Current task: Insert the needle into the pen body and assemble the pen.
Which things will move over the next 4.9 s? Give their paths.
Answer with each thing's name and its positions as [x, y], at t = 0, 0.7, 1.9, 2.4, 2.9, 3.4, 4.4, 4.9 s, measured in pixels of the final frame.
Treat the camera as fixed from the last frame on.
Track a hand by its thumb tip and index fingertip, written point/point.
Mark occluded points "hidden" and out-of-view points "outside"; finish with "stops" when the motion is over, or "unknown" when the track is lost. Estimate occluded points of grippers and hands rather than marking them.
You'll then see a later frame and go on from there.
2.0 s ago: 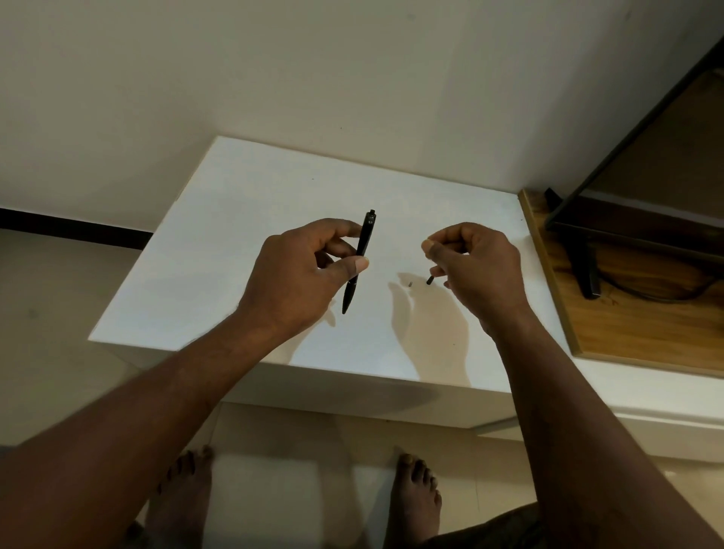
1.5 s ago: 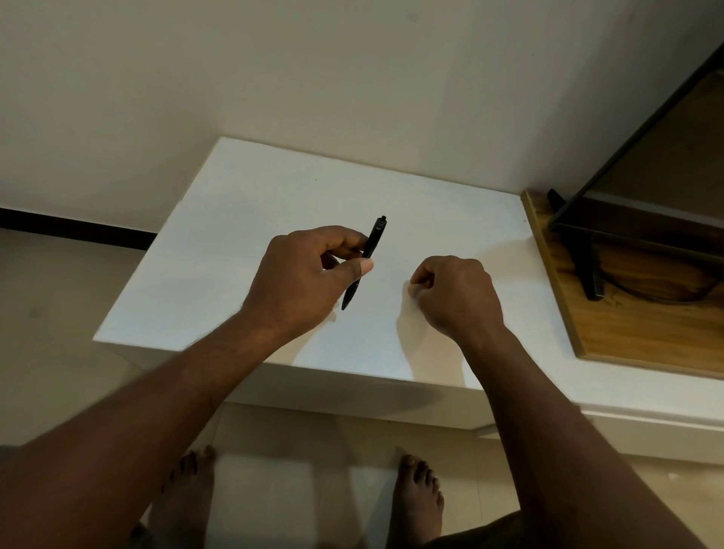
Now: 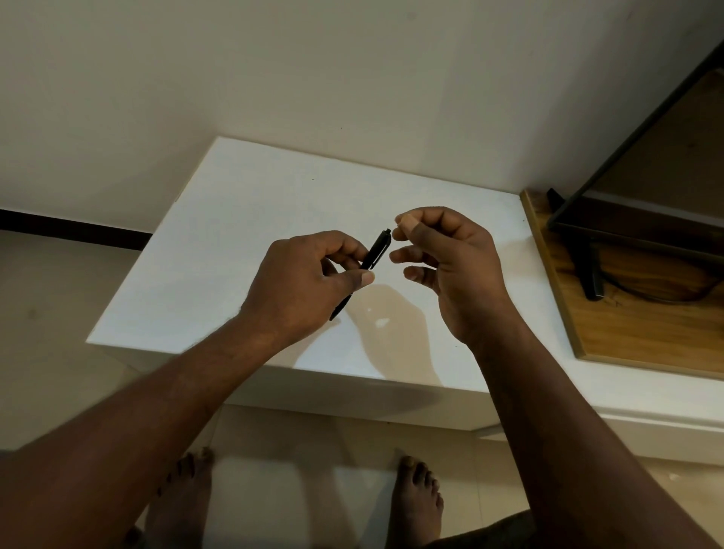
small metal needle insert: [396, 223] [390, 229] hidden hidden hidden [393, 233] [394, 248] [393, 248]
left hand: [369, 270]/[365, 256] [370, 271]/[366, 257] [367, 273]/[364, 262] [366, 273]/[363, 266] [367, 276]/[363, 269] [368, 271]/[363, 263] [369, 285]/[367, 278] [367, 283]/[365, 275]
right hand: [407, 222]/[400, 224] [400, 228]/[394, 228] [400, 234]/[397, 237] [396, 238]/[395, 240] [394, 242]/[395, 243] [419, 226]/[408, 235] [436, 285]/[429, 285] [416, 235]/[405, 237]

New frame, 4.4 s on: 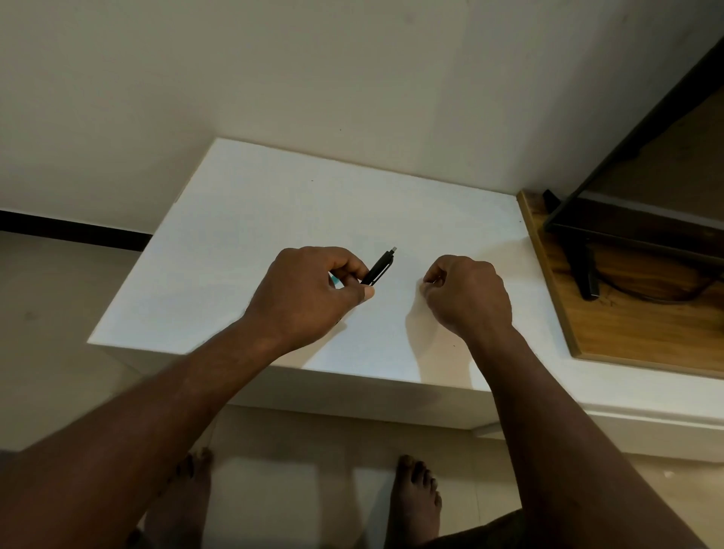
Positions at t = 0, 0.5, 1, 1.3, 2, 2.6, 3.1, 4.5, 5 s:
right hand: [434, 285]/[427, 285] [415, 235]/[404, 238] [419, 245]/[409, 251] [402, 248]/[400, 252] [398, 245]/[401, 261] [392, 232]/[398, 265] [417, 287]/[398, 265] [414, 231]/[410, 232] [401, 235]/[395, 240]

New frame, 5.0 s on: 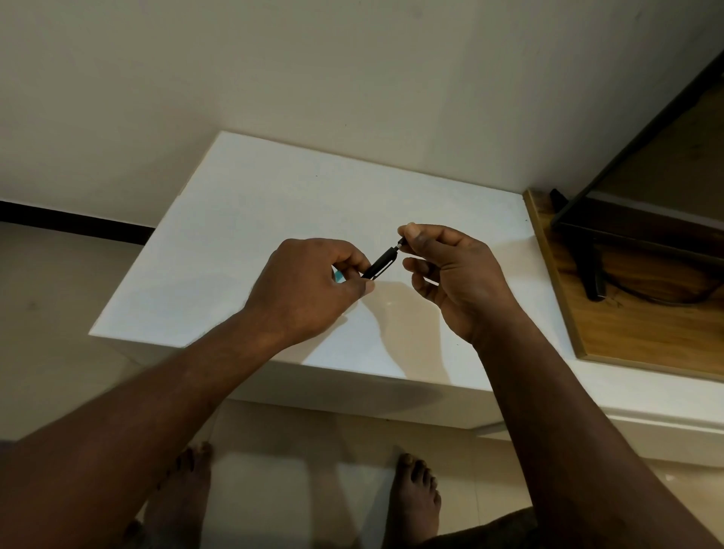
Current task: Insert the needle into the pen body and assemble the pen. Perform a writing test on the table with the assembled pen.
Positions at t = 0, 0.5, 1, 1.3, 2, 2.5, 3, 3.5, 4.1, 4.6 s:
black pen body: [365, 278] [361, 277] [361, 279] [360, 280] [360, 281] [367, 269] [377, 263] [386, 268] stops
small black push-button cap: [403, 241] [396, 244] [396, 249] [396, 245] [398, 235] [400, 228] [412, 212] [414, 214] [408, 219] [414, 216]
teal and clear needle case: [338, 275] [338, 275] [338, 275] [338, 275] [338, 275] [338, 275] [332, 282] stops
left hand: [370, 278]/[368, 268] [366, 276]/[364, 268] [366, 278]/[364, 270] [365, 280]/[363, 270] [365, 279]/[364, 269] [368, 273]/[363, 270] [371, 278]/[365, 273] [312, 293]/[341, 251] [324, 289]/[335, 250] [330, 282]/[338, 239]
right hand: [406, 231]/[400, 236] [400, 235]/[397, 241] [395, 237]/[397, 248] [392, 241]/[394, 253] [388, 236]/[394, 256] [377, 248]/[378, 258] [380, 240]/[385, 259] [384, 241]/[389, 259] [379, 244]/[386, 263] [388, 239]/[386, 255]

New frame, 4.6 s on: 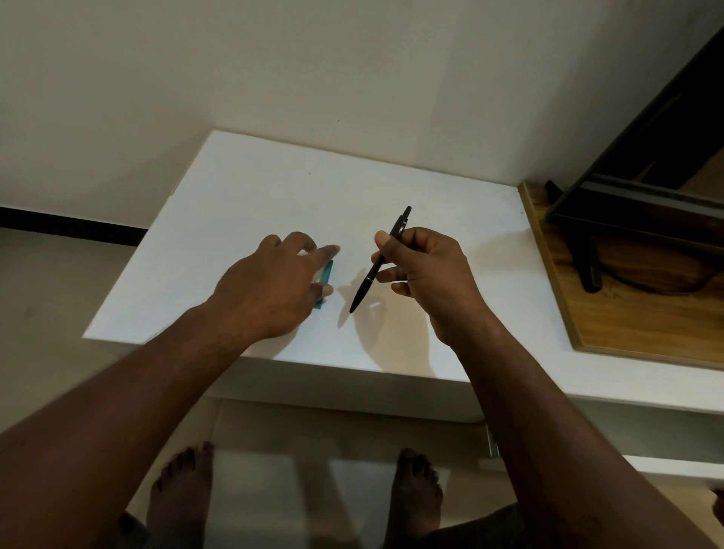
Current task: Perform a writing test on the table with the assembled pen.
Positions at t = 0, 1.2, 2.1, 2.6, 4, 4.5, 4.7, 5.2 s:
black pen body: [377, 264] [416, 278] [424, 271] [431, 266] stops
small black push-button cap: [407, 211] [441, 217] [461, 217] [470, 215] stops
left hand: [326, 279]/[333, 236] [346, 282]/[348, 252] [352, 287]/[356, 263] [359, 293]/[364, 281] [383, 332]/[382, 331] stops
right hand: [381, 235]/[380, 251] [435, 208]/[431, 262] [455, 206]/[445, 256] [465, 205]/[454, 253] stops

